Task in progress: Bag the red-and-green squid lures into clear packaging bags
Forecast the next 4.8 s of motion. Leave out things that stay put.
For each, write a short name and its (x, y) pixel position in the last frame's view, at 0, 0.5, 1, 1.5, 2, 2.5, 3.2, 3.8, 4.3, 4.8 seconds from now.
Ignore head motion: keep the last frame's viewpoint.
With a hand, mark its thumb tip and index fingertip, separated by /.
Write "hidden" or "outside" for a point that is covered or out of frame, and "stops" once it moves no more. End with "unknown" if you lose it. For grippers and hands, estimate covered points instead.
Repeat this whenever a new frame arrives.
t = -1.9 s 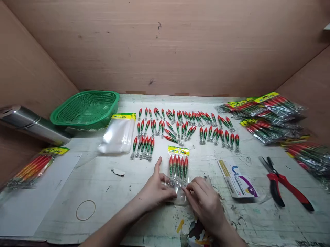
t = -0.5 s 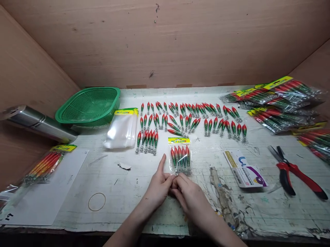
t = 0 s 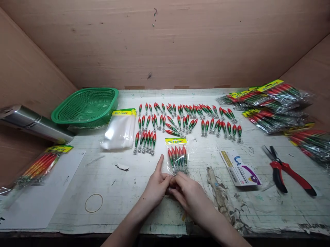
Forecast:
white and purple cardboard box: (240, 169) (248, 167) (255, 162) stops
left hand: (176, 175)/(161, 156) (176, 175)/(161, 159) (166, 176)/(175, 172) (170, 178)/(174, 180) (170, 173)/(174, 177) (171, 183)/(170, 184) (169, 181)/(180, 159) (167, 180)/(179, 157) (167, 189)/(175, 192) (166, 181)/(171, 187)
right hand: (175, 188)/(172, 192) (243, 172)/(242, 174) (193, 182)/(185, 180) (192, 181)/(186, 181) (194, 169)/(192, 175) (193, 179)/(193, 184) (180, 178)/(174, 167) (181, 179)/(177, 168) (195, 191)/(187, 191) (196, 186)/(191, 189)

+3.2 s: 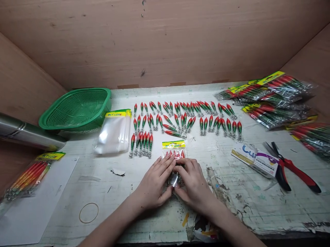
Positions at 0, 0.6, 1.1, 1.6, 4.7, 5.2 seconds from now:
clear lure bag with yellow header: (174, 160) (175, 161) (175, 164) (176, 166) (327, 129) hidden
left hand: (168, 185)/(178, 161) (165, 185)/(177, 160) (165, 195)/(174, 198) (164, 186)/(169, 193) unknown
right hand: (179, 182)/(172, 170) (180, 182)/(175, 171) (195, 196)/(187, 196) (195, 190)/(190, 194) (309, 136)/(304, 141) (219, 153)/(218, 155)

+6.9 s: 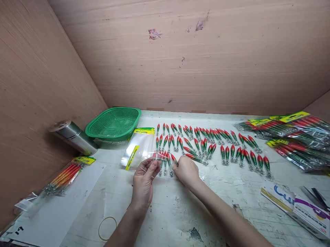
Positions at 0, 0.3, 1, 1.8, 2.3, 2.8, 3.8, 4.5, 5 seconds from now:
clear lure bag with yellow header: (147, 162) (149, 165) (161, 174) (141, 164) (148, 166) (156, 166) (150, 168) (152, 170) (156, 171)
red-and-green squid lure: (176, 163) (182, 170) (167, 171) (135, 167) (140, 168) (153, 172) (147, 170) (148, 170) (151, 171)
red-and-green squid lure: (170, 163) (170, 163) (170, 163) (170, 163) (196, 161) (162, 166) (149, 166) (150, 166) (154, 167)
red-and-green squid lure: (195, 158) (195, 158) (195, 158) (195, 158) (195, 158) (195, 158) (195, 158) (218, 169) (197, 173)
left hand: (156, 163)/(151, 160) (157, 162)/(153, 160) (166, 167)/(163, 165) (136, 157)/(144, 150) (142, 158)/(149, 150) (153, 162)/(162, 154) (148, 162)/(151, 152) (149, 162)/(155, 154) (153, 163)/(158, 154)
right hand: (178, 164)/(179, 167) (186, 172)/(185, 175) (183, 182)/(177, 172) (178, 170)/(179, 169) (210, 173)/(209, 168) (179, 173)/(173, 166) (207, 162)/(208, 163) (234, 177)/(235, 169) (220, 191)/(221, 181)

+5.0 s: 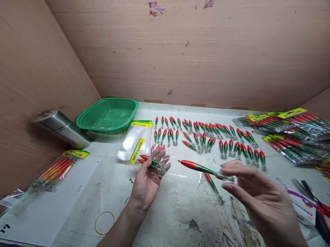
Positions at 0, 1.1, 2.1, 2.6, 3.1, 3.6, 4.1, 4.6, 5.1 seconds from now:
clear lure bag with yellow header: (154, 164) (162, 167) (162, 169) (159, 168) (159, 168) (160, 169) (161, 169) (161, 169) (136, 156)
red-and-green squid lure: (150, 165) (159, 173) (158, 173) (155, 173) (155, 173) (156, 174) (157, 175) (157, 175) (133, 164)
red-and-green squid lure: (152, 161) (161, 168) (161, 168) (157, 168) (157, 168) (158, 169) (159, 171) (159, 171) (134, 159)
red-and-green squid lure: (199, 167) (166, 163) (168, 163) (160, 163) (159, 164) (161, 165) (162, 166) (161, 166) (136, 155)
red-and-green squid lure: (212, 185) (212, 185) (212, 185) (216, 182) (219, 179) (197, 178) (169, 162) (166, 163) (137, 151)
left hand: (151, 157)/(157, 148) (161, 161)/(165, 153) (161, 161)/(164, 153) (160, 162)/(162, 157) (159, 161)/(161, 155) (161, 163)/(164, 156) (163, 163)/(164, 154) (163, 163)/(163, 153) (135, 154)/(135, 143)
right hand: (225, 186)/(227, 176) (177, 172)/(178, 168) (183, 173)/(178, 166) (192, 176)/(187, 165) (227, 193)/(227, 188) (212, 194)/(209, 185) (184, 173)/(185, 173) (184, 177)/(180, 170) (168, 166)/(168, 165)

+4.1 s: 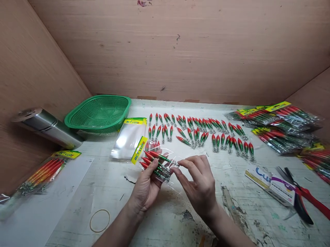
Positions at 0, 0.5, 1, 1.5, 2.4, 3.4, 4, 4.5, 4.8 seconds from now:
clear lure bag with yellow header: (155, 165) (155, 165) (130, 154) (137, 155) (152, 162) (152, 163) (167, 171) (186, 181) (185, 177)
red-and-green squid lure: (152, 171) (151, 171) (126, 161) (133, 163) (147, 169) (147, 171) hidden hidden hidden
red-and-green squid lure: (154, 167) (153, 167) (128, 157) (135, 159) (149, 164) (149, 166) hidden hidden hidden
red-and-green squid lure: (156, 162) (155, 162) (129, 152) (137, 154) (151, 160) (152, 161) hidden hidden hidden
red-and-green squid lure: (161, 157) (158, 158) (129, 148) (137, 150) (152, 155) (151, 156) hidden hidden hidden
red-and-green squid lure: hidden hidden hidden (167, 152) (162, 156) (157, 153) hidden hidden hidden
left hand: (157, 159)/(158, 150) (157, 159)/(157, 149) (128, 152)/(128, 141) (136, 153)/(135, 142) (152, 156)/(152, 149) (154, 157)/(152, 151) (172, 168)/(173, 165) (187, 203)/(173, 167) (183, 204)/(190, 183)
right hand: (177, 167)/(178, 167) (177, 171)/(172, 164) (162, 162)/(163, 161) (175, 158)/(175, 159) (175, 168)/(172, 160) (178, 165)/(171, 161) (194, 183)/(194, 174) (205, 203)/(203, 210) (201, 199)/(201, 207)

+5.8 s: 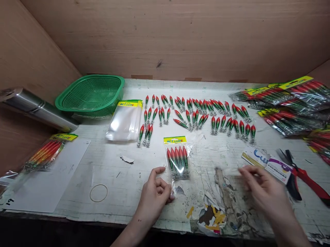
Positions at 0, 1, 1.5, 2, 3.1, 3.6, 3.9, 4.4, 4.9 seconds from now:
clear lure bag with yellow header: (177, 158) (179, 161) (179, 162) (178, 163) (179, 159) outside outside hidden hidden
clear lure bag with yellow header: (124, 121) (124, 121) (124, 121) (124, 121) (124, 121) (124, 121) (124, 121) (125, 120) (109, 109)
left hand: (171, 183)/(166, 172) (167, 189)/(173, 192) (171, 192)/(172, 195) (167, 184)/(171, 189) (176, 169)/(166, 174) unknown
right hand: (242, 171)/(241, 174) (201, 194)/(193, 195) (197, 196)/(191, 197) (197, 183)/(194, 187) (187, 171)/(193, 173) outside outside (239, 149)/(238, 144) (172, 152)/(170, 153)

